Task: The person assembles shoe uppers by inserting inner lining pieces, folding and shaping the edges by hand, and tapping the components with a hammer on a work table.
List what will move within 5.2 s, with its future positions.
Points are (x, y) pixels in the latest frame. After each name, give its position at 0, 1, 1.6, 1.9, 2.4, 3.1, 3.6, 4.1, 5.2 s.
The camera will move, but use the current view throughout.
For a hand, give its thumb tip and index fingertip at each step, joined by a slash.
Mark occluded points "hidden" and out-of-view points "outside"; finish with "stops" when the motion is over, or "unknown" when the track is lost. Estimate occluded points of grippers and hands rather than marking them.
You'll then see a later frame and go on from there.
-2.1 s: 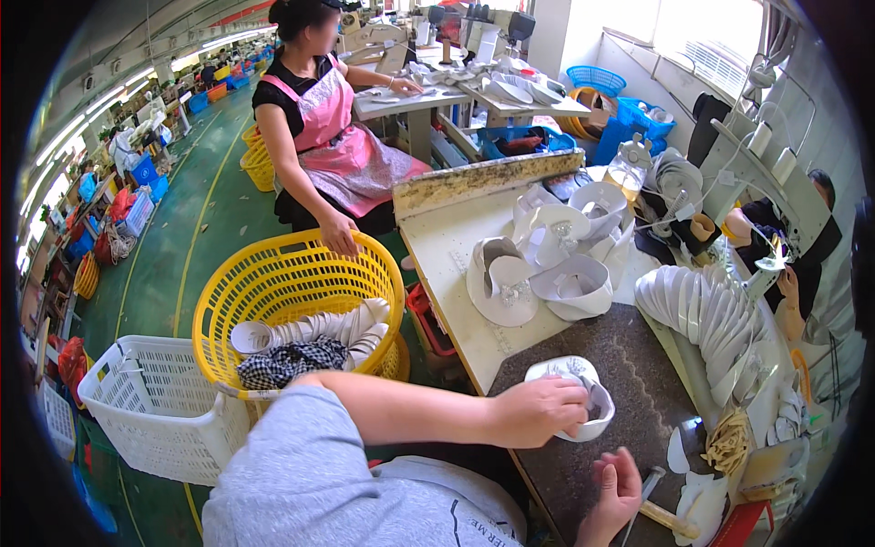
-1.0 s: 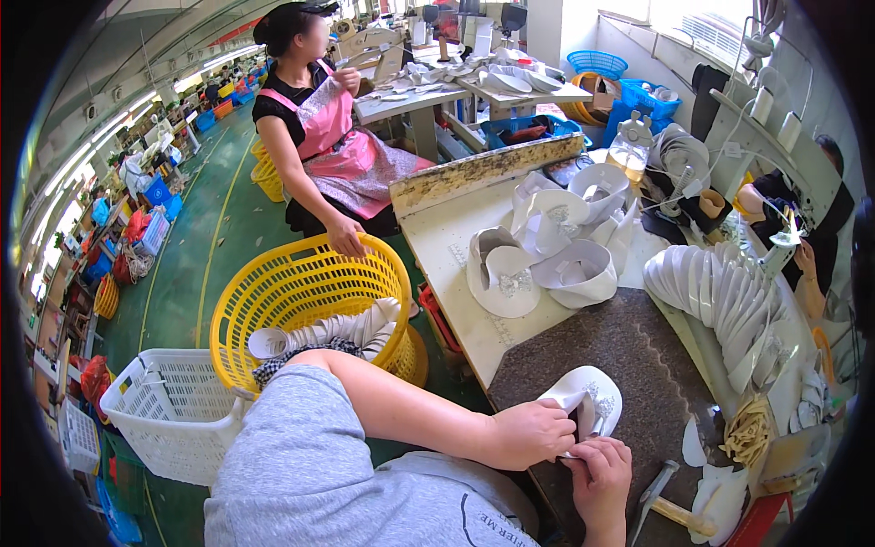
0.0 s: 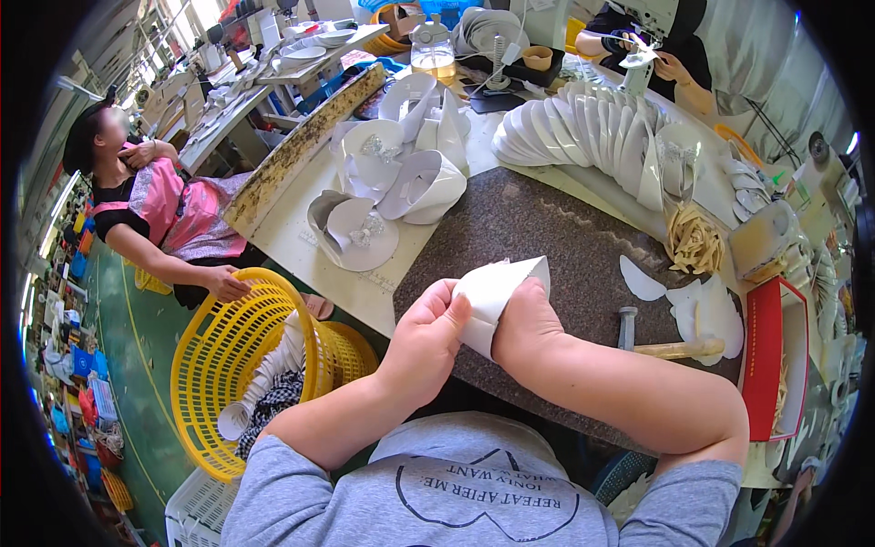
white shoe upper with glitter bow: (498, 294) (478, 330) (487, 321) (499, 329) (496, 340) (497, 332) (493, 332) (504, 312) (546, 333)
left hand: (460, 291)/(476, 287) (498, 255)/(500, 263) (472, 352)/(487, 332) (468, 358)/(487, 350) (462, 363)/(488, 354) (457, 381)/(476, 366) (449, 366)/(445, 332) (504, 376)/(513, 338) (553, 388)/(556, 358)
right hand: (488, 314)/(479, 290) (503, 386)/(485, 366) (506, 358)/(495, 339) (526, 357)/(515, 341) (522, 371)/(507, 360) (532, 368)/(513, 353) (519, 380)/(507, 354) (531, 366)/(529, 346) (596, 342)/(588, 320)

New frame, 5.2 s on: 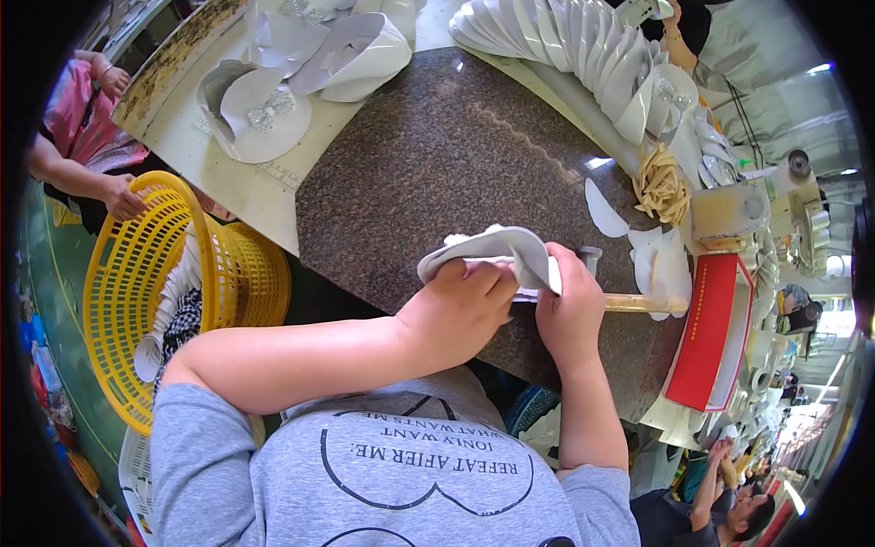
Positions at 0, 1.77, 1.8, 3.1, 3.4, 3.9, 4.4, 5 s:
white shoe upper with glitter bow: (492, 256) (476, 253) (474, 255) (490, 266) (495, 267) (502, 265) (508, 260) (497, 268)
left hand: (495, 324)/(501, 289) (417, 279)/(431, 249) (415, 281)/(430, 251) (453, 327)/(475, 292) (459, 324)/(479, 295) (456, 317)/(479, 296) (483, 323)/(489, 298) (463, 325)/(483, 297)
right hand: (550, 276)/(546, 249) (481, 309)/(480, 283) (478, 310)/(479, 285) (516, 331)/(517, 299) (503, 333)/(509, 299) (508, 336)/(512, 302) (520, 329)/(514, 306) (517, 331)/(511, 302)

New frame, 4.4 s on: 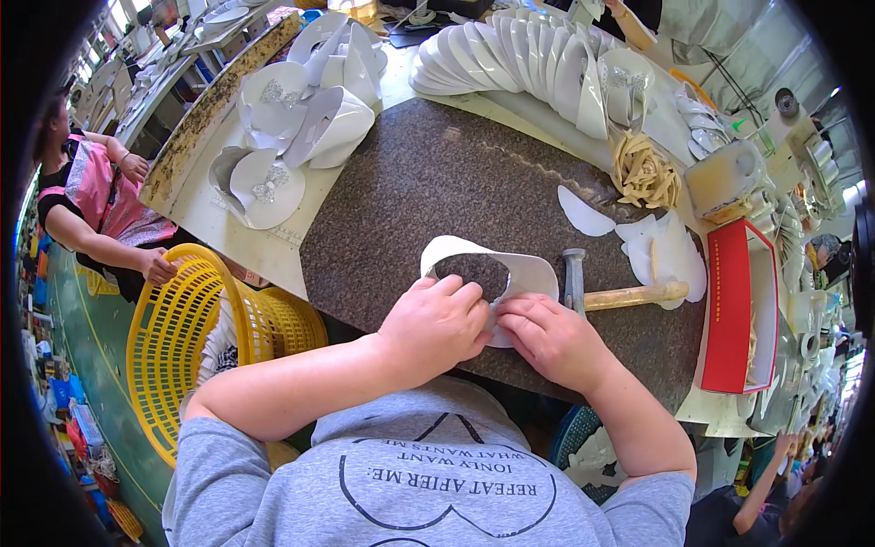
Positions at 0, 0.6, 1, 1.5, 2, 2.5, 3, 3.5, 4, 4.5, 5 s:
white shoe upper with glitter bow: (489, 278) (481, 287) (477, 300) (473, 294) (477, 301) (485, 300) (481, 305) (441, 231) (453, 230) (426, 246) (407, 249)
hammer with wooden handle: (610, 298) (610, 298) (610, 298) (610, 298) (610, 298) (610, 298) (610, 298) (610, 303) (535, 278) (500, 296) (480, 319)
left hand: (478, 340)/(476, 316) (460, 345)/(473, 316) (424, 364)/(453, 338) (414, 352)/(431, 316) (437, 359)/(451, 318) (481, 390)/(500, 327) (481, 400)/(523, 374) (435, 207)/(418, 219) (442, 202)/(428, 216) (388, 255)/(388, 253) (407, 256)/(391, 244)
right hand: (515, 340)/(503, 320) (511, 343)/(498, 315) (519, 360)/(507, 339) (466, 372)/(459, 317) (497, 391)/(490, 347) (536, 309)/(534, 292) (537, 309)/(536, 302) (630, 318)/(623, 295) (528, 300)/(532, 276) (493, 323)/(501, 308) (491, 319)/(487, 305)

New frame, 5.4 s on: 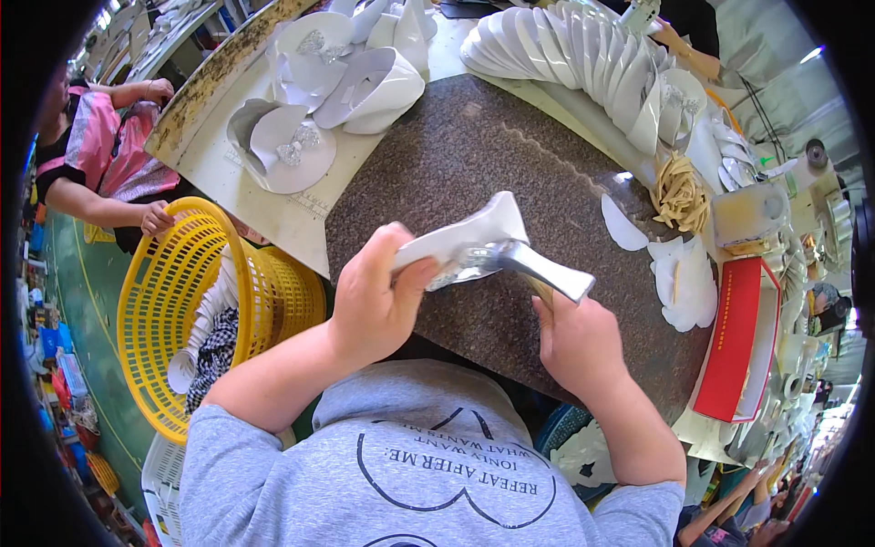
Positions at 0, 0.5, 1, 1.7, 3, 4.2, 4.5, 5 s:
white shoe upper with glitter bow: (462, 246) (449, 266) (451, 272) (427, 231) (671, 136) (672, 112) stops
hammer with wooden handle: (543, 278) (526, 294) (504, 325) (545, 330) (589, 354) stops
white shoe upper with glitter bow: (373, 90) (373, 90) (373, 90) (373, 90) (373, 90) (419, 73) (495, 194) (496, 217)
left hand: (436, 262)/(417, 258) (410, 314)/(399, 308) (413, 325)/(397, 318) (379, 236)/(378, 227) (620, 117)/(638, 118) (423, 90)/(406, 91) (512, 259)/(523, 228) (473, 308)/(487, 295)
right hand: (540, 309)/(547, 297) (531, 325)/(537, 297) (516, 337)/(512, 310) (550, 332)/(549, 307) (672, 188)/(669, 177) (536, 241)/(567, 174) (512, 223)/(536, 175) (628, 255)/(636, 235)

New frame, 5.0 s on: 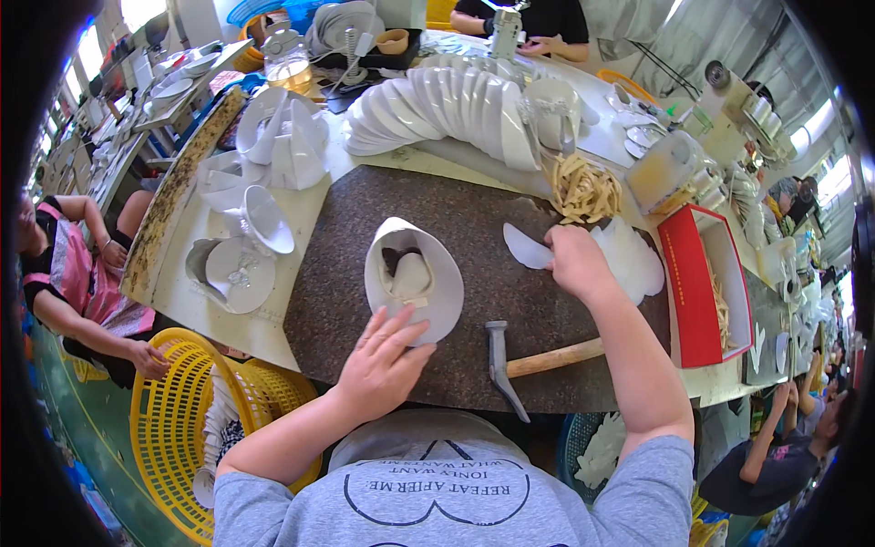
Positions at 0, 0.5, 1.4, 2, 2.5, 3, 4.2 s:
white shoe upper with glitter bow: (413, 280) (411, 279) (410, 280) (410, 281) (413, 283) (410, 282) (416, 359)
white half-moon lining piece: (526, 248) (409, 355) (417, 318) (418, 319) (412, 322) (414, 318) (410, 411)
left hand: (420, 361)/(425, 346) (393, 308)/(369, 260) (399, 323)/(395, 290) (400, 324)/(398, 293) (404, 367)/(410, 351) (427, 366)/(431, 341) (408, 353)/(428, 316)
right hand: (551, 263)/(553, 242) (439, 378)/(436, 367) (447, 311)/(443, 300) (446, 311)/(442, 303) (445, 311)/(441, 301) (478, 282)/(475, 268) (425, 375)/(419, 358)

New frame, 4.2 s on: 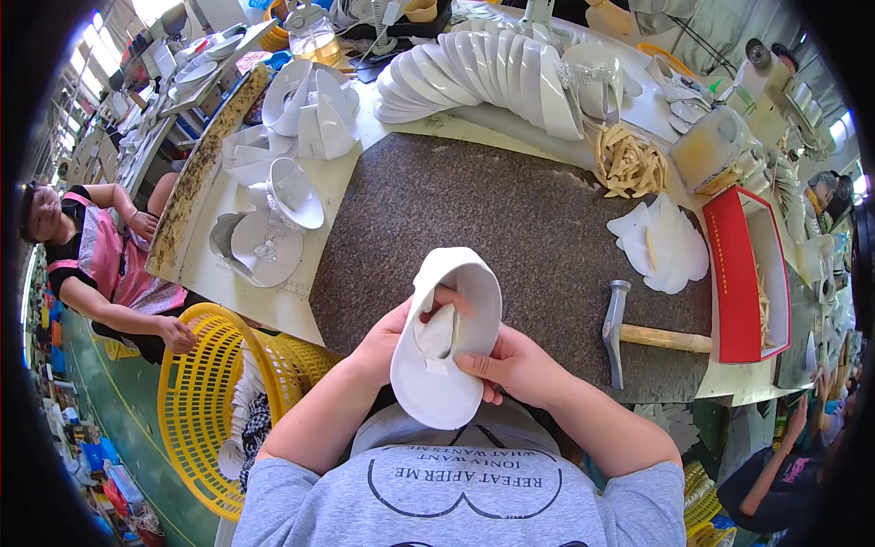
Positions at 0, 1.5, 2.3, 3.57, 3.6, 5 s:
white shoe upper with glitter bow: (447, 338) (468, 386) (449, 239) (517, 273) (516, 273) (526, 281)
left hand: (439, 331)/(461, 292) (460, 335)/(470, 332) (475, 319)/(484, 298) (494, 358)/(499, 328) (494, 359)/(499, 328) (507, 347)/(506, 316)
right hand: (456, 355)/(451, 336) (502, 347)/(498, 300) (572, 260)/(566, 264) (520, 314)/(516, 294) (520, 314)/(515, 294) (541, 329)/(532, 299)

